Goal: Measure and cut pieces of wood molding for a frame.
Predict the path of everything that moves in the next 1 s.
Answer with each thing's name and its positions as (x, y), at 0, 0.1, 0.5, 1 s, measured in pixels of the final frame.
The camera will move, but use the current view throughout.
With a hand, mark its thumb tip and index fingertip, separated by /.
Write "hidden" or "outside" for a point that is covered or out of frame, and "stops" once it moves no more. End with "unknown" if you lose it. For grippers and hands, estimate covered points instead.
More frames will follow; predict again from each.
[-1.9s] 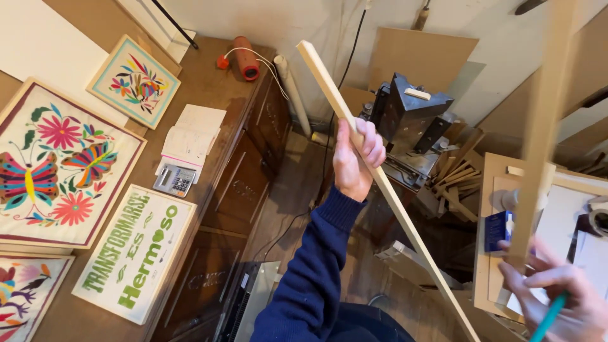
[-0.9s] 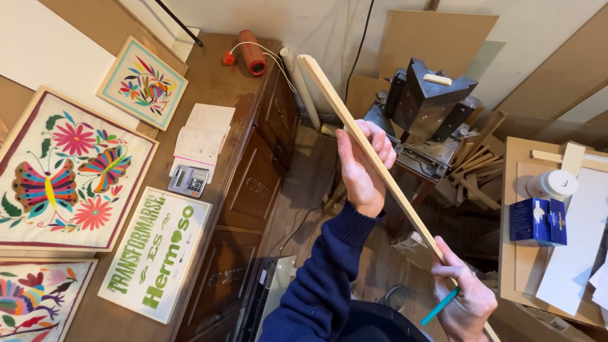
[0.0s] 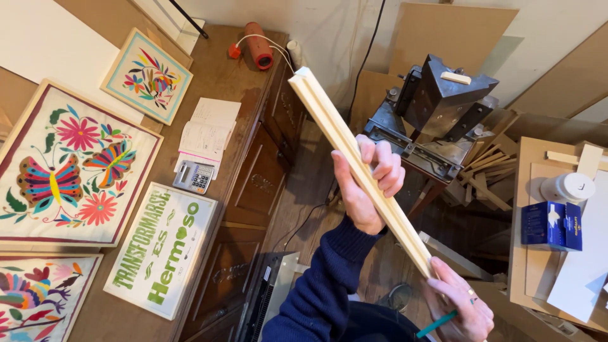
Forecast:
short mitered wood molding piece: (361, 181) (359, 181) (355, 185) (368, 196)
teal pencil: (437, 324) (438, 322) (443, 315) (476, 315)
left hand: (332, 149)/(365, 160) (326, 151)/(362, 162) (307, 147)/(352, 157) (285, 126)/(284, 89)
right hand: (424, 277)/(431, 273) (420, 279)/(434, 268) (418, 283)/(430, 263) (428, 295)/(440, 281)

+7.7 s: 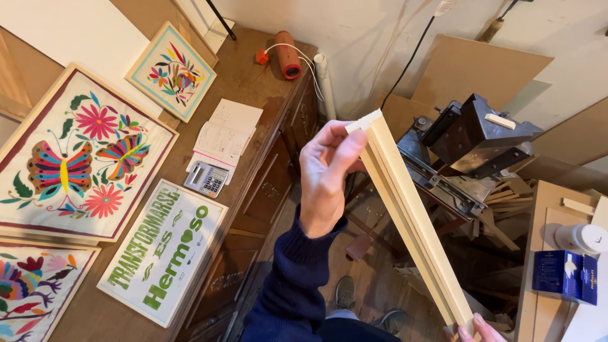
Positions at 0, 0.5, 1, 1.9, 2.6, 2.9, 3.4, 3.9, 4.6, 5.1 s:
long wood molding strip: (427, 233) (427, 231) (436, 237) (451, 248) (469, 244) (473, 243) (473, 245) (473, 256) (472, 269) (469, 272)
short mitered wood molding piece: (404, 223) (405, 222) (413, 229) (414, 219) (417, 192) (417, 189) (416, 187) (412, 180) (419, 187) (419, 186)
teal pencil: hidden hidden hidden outside (474, 323) (474, 313) (472, 311) (471, 321) (476, 323) (471, 326)
left hand: (356, 134)/(362, 133) (351, 140)/(379, 105) (364, 145)/(376, 127) (387, 131)/(387, 113) (389, 119)/(384, 104) (388, 114)/(380, 100) (387, 113)/(379, 100) (383, 100)/(375, 88) (364, 86)/(355, 83) (366, 89)/(358, 88)

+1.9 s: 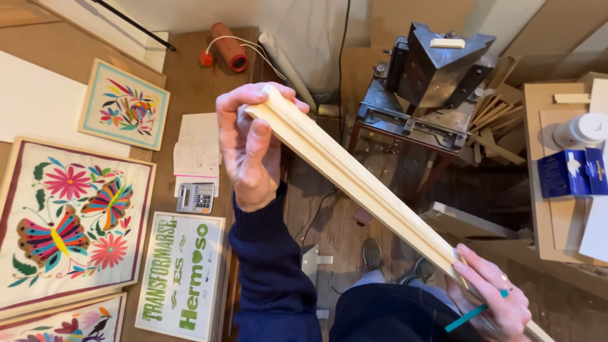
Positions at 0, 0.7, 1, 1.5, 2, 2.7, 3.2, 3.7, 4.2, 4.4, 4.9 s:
long wood molding strip: (399, 206) (411, 198) (416, 194) (421, 194) (428, 203) (446, 210) (445, 212) (435, 212) (416, 210) (391, 213) (372, 221)
short mitered wood molding piece: (353, 190) (342, 163) (343, 159) (344, 156) (341, 149) (365, 146) (368, 144) (359, 141) (334, 168) (339, 199) (326, 214)
teal pencil: (472, 313) (452, 268) (451, 258) (451, 255) (458, 262) (474, 256) (471, 260) (463, 258) (478, 262) (456, 233) (438, 236)
left hand: (260, 124)/(261, 102) (263, 107)/(259, 90) (265, 101)/(258, 86) (268, 98)/(259, 86) (263, 85)/(252, 74) (260, 68)/(251, 69) (271, 68)/(262, 70) (281, 69)/(275, 70) (251, 97)/(241, 85) (234, 118)/(231, 103) (219, 149)/(219, 126)
right hand: (448, 269)/(460, 256) (431, 238)/(440, 217) (427, 232)/(438, 210) (428, 231)/(438, 210) (436, 239)/(445, 219) (452, 233)/(460, 220) (450, 231)/(457, 219) (444, 234)/(451, 224) (437, 244)/(433, 216) (412, 227)/(396, 208) (383, 247)/(375, 250)

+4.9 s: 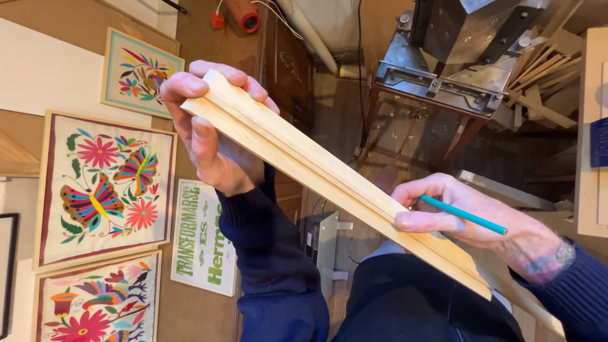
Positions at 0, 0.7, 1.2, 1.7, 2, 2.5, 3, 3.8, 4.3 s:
long wood molding strip: (385, 200) (356, 197) (354, 202) (355, 207) (353, 203) (356, 204) (350, 220) (392, 228) (407, 202)
short mitered wood molding piece: (333, 192) (323, 200) (328, 209) (326, 209) (328, 206) (333, 214) (328, 225) (325, 199) (316, 170)
teal pencil: (462, 215) (454, 230) (457, 236) (451, 235) (452, 230) (440, 216) (356, 158) (400, 189) (464, 224)
left hand: (203, 123)/(205, 95) (189, 143)/(197, 111) (188, 149)/(188, 97) (187, 147)/(191, 102) (188, 149)/(193, 107) (191, 145)/(199, 104) (188, 146)/(195, 106) (201, 133)/(205, 100) (215, 109)/(221, 77)
right hand: (397, 225)/(390, 227) (390, 231)/(378, 214) (389, 228)/(385, 210) (389, 230)/(379, 208) (390, 230)/(381, 209) (377, 220)/(364, 200) (286, 170)/(294, 177) (343, 193)/(345, 200) (409, 224)/(406, 227)

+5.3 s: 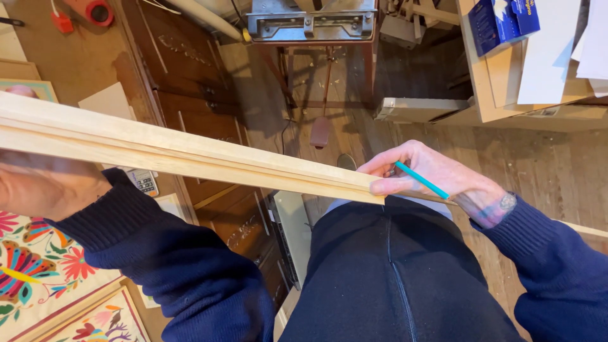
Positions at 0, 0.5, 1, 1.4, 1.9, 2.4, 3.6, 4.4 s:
long wood molding strip: (347, 175) (345, 177) (345, 174) (350, 173) (349, 169) (347, 170) (345, 170) (288, 176)
short mitered wood molding piece: (190, 164) (187, 166) (184, 161) (190, 160) (187, 156) (178, 151) (185, 155) (209, 170)
teal pencil: (421, 180) (409, 181) (396, 209) (390, 206) (390, 206) (397, 206) (406, 198) (415, 227)
right hand: (373, 194)/(358, 179) (374, 195)/(369, 181) (362, 213)/(366, 181) (363, 191)/(374, 176) (364, 186)/(375, 173) (368, 187)/(380, 174) (370, 198)/(366, 177) (378, 215)/(377, 193)

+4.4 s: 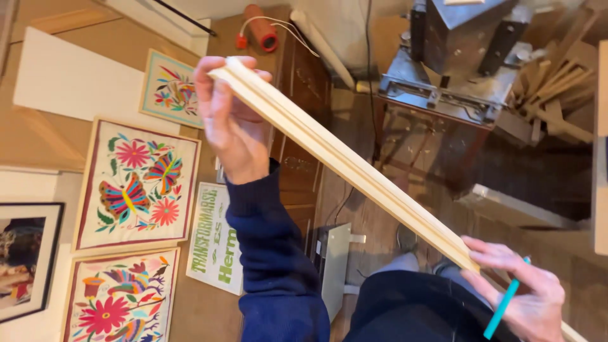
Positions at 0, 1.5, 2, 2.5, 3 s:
long wood molding strip: (409, 201) (400, 192) (446, 211) (463, 207) (406, 160)
short mitered wood molding piece: (342, 171) (351, 173) (323, 142) (318, 127) (327, 102)
teal pencil: (504, 302) (515, 302) (511, 290) (520, 259) (429, 210)
left hand: (216, 83)/(211, 61) (228, 84)/(231, 39) (432, 233)/(445, 176) (461, 223)/(456, 193) (448, 208)/(452, 190)
right hand: (463, 274)/(471, 252) (464, 278)/(481, 262) (474, 257)/(488, 237) (477, 245)/(480, 219) (405, 192)/(431, 156)

